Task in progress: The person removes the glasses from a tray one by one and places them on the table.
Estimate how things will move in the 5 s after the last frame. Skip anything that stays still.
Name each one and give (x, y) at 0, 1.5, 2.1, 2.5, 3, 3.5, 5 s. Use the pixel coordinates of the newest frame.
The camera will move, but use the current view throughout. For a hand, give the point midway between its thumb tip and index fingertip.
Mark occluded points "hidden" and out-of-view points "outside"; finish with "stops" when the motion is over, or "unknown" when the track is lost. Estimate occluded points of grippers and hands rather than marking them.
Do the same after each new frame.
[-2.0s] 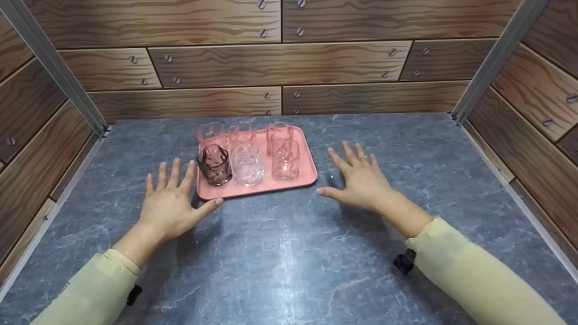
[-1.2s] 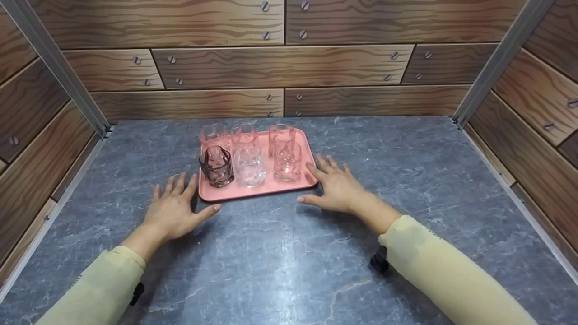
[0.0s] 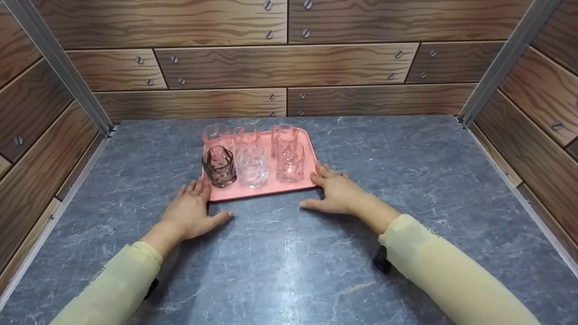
pink plastic tray: (261, 165) (280, 186) (285, 196) (288, 201) (289, 206) stops
pink faceted glass: (290, 162) (310, 189) (318, 200) (321, 205) (324, 211) stops
pink faceted glass: (284, 140) (308, 162) (314, 172) (317, 176) (320, 181) stops
clear faceted glass: (253, 167) (269, 190) (275, 201) (278, 206) (280, 212) stops
pink faceted glass: (247, 140) (267, 158) (273, 167) (275, 172) (277, 176) stops
dark smoky faceted glass: (219, 166) (235, 186) (240, 196) (241, 201) (242, 207) stops
pale pink faceted glass: (216, 138) (235, 155) (241, 164) (242, 168) stops
left hand: (230, 200) (243, 222) (247, 235) (248, 242) (249, 246) (246, 236) (245, 234)
right hand: (314, 192) (336, 229) (345, 243) (348, 249) (352, 253) (355, 227) (332, 206)

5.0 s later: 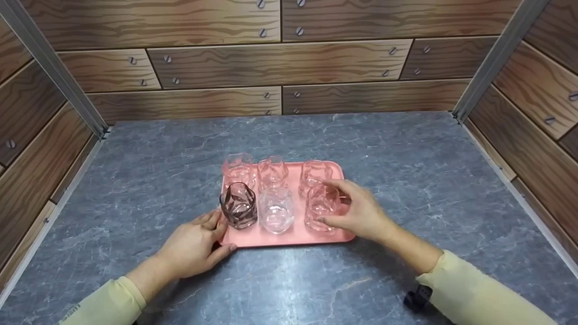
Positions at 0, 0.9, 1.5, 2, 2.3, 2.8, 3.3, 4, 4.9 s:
pink faceted glass: (322, 208) (362, 162) (364, 140) (358, 139) (351, 140) stops
right hand: (328, 204) (372, 156) (373, 133) (365, 132) (360, 132) (358, 135) (366, 124) (340, 159) (323, 178)

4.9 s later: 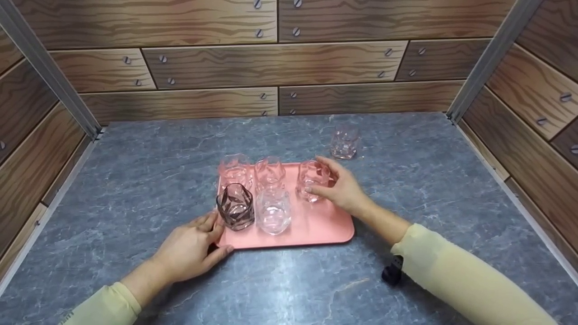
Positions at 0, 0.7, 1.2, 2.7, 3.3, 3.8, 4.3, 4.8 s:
pink faceted glass: (312, 181) (313, 182) (325, 171) (399, 130) (390, 138) stops
right hand: (320, 179) (319, 178) (330, 169) (404, 126) (397, 134) (396, 137) (403, 127) (357, 138)

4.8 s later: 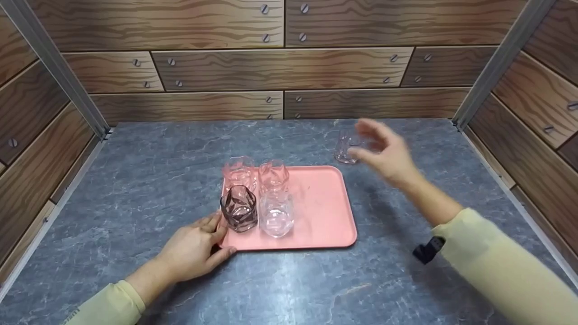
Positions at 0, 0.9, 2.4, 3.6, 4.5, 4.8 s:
clear faceted glass: (276, 214) (276, 214) (288, 207) (356, 165) (362, 169) (362, 170)
right hand: (361, 143) (290, 206) (296, 202) (365, 162) (371, 166) (370, 167)

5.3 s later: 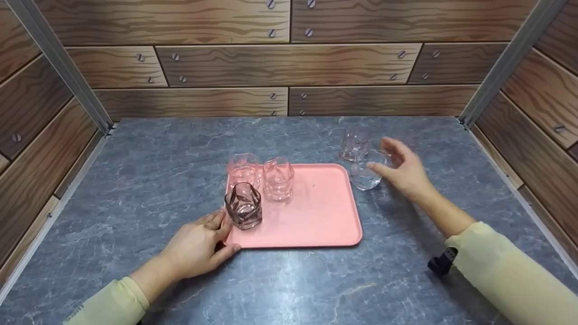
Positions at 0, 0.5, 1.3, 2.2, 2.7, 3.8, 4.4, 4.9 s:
pink faceted glass: (278, 179) (278, 179) (278, 179) (279, 179) (284, 179) (364, 150) (409, 145) (416, 155)
right hand: (381, 157) (335, 148) (288, 172) (286, 174) (291, 172) (373, 144) (417, 137) (426, 148)

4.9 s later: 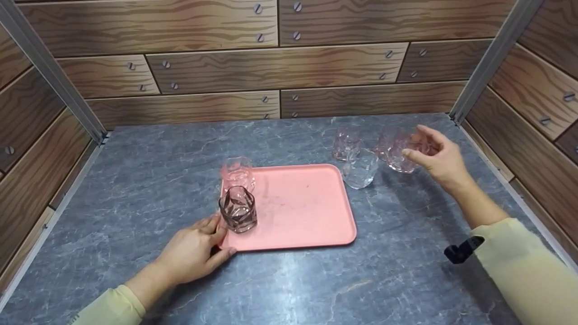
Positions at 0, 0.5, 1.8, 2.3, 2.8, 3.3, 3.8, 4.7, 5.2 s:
pink faceted glass: (406, 152) (400, 164) (398, 166) stops
dark smoky faceted glass: (238, 209) (238, 209) (238, 209) (238, 209) (238, 209) (238, 209) (238, 209) (253, 202) (296, 184)
right hand: (416, 145) (410, 157) (412, 155) (393, 139) (309, 164) (256, 197) (243, 203) (255, 195) (297, 180)

